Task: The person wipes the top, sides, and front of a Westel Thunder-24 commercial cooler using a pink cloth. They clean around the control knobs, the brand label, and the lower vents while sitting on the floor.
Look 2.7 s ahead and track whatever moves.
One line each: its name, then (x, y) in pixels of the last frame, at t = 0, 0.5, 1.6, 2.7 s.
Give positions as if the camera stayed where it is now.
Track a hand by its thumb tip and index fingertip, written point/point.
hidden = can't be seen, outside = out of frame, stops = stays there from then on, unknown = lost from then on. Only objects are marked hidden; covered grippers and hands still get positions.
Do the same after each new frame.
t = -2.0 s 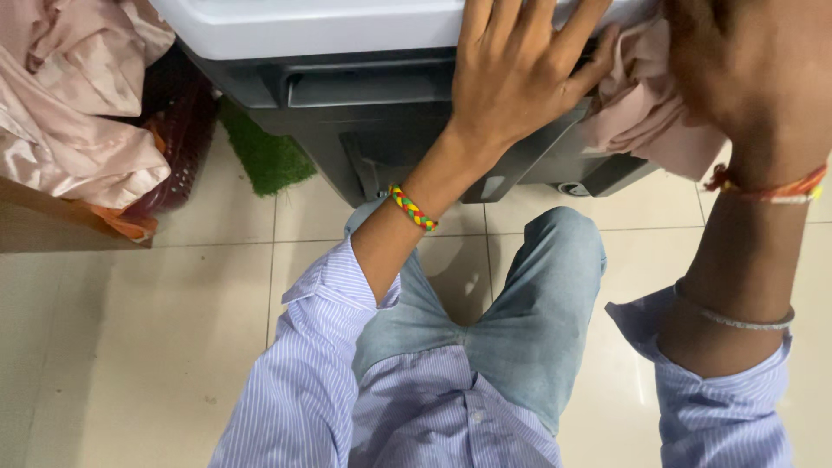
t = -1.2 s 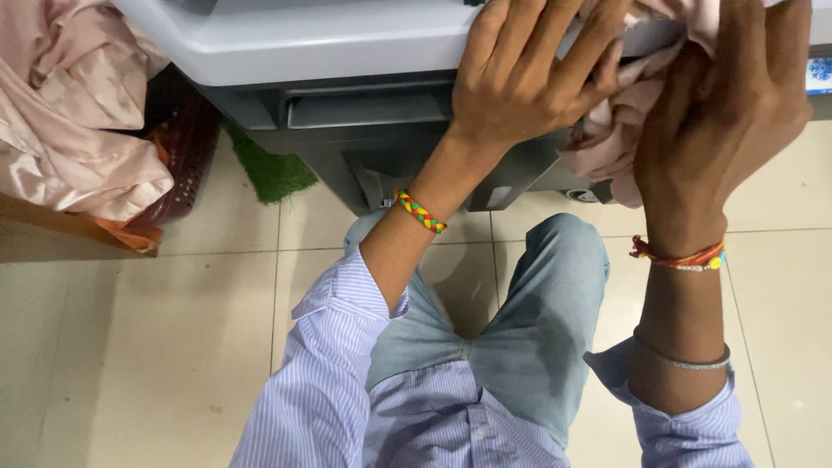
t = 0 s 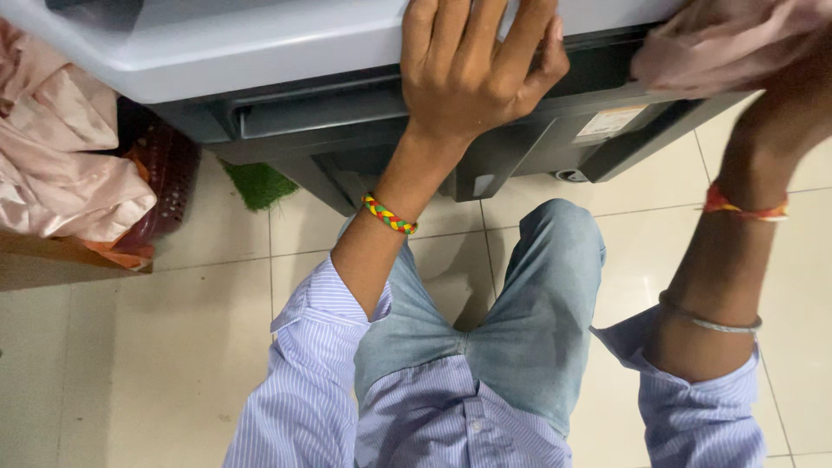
pink cleaning cloth: (722, 45) (681, 69) hidden (672, 69)
right hand: (820, 4)/(785, 9) outside/(784, 7) unknown

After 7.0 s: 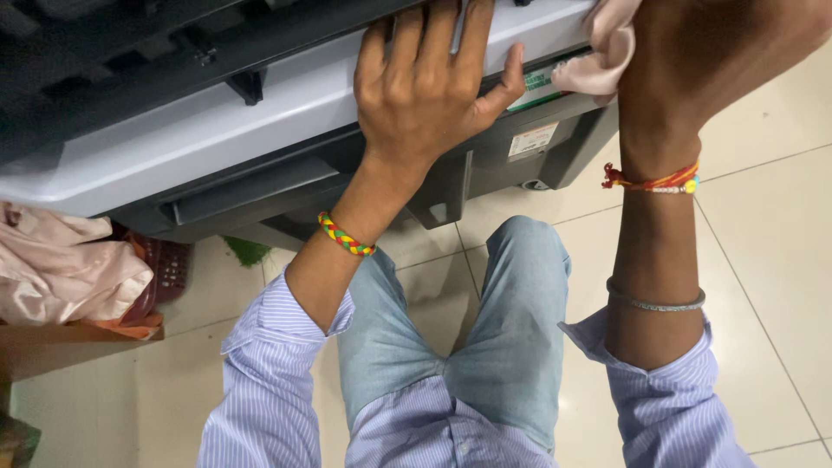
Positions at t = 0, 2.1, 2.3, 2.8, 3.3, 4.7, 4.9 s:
pink cleaning cloth: hidden (654, 68) (610, 83) (467, 287) (515, 266) (476, 61) (472, 66)
left hand: (500, 46)/outside (499, 27)/outside (539, 111)/(512, 14) (470, 288)/(465, 265) (507, 286)/(505, 225) (239, 142)/(203, 98) (246, 137)/(205, 95)

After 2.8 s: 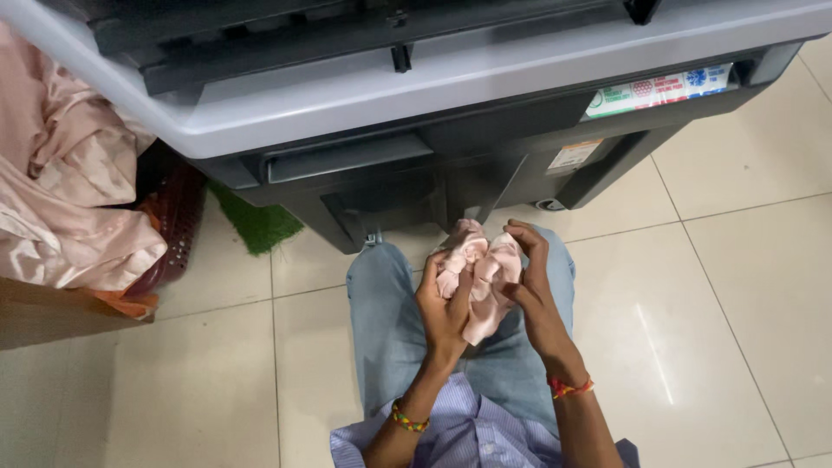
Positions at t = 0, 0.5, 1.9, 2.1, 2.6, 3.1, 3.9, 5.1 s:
pink cleaning cloth: (478, 276) (532, 247) (521, 67) (518, 72) (500, 53) (495, 59) (453, 81) (423, 69)
left hand: (481, 278)/(477, 257) (525, 262)/(528, 209) (315, 109)/(292, 68) (322, 105)/(294, 66) (322, 110)/(297, 64) (325, 113)/(301, 71) (325, 110)/(299, 73) (334, 102)/(304, 71)
right hand: (507, 287)/(509, 232) (530, 239)/(537, 201) (528, 98)/(512, 39) (523, 94)/(517, 51) (498, 85)/(520, 52) (494, 86)/(515, 55) (463, 129)/(457, 86) (449, 119)/(439, 97)

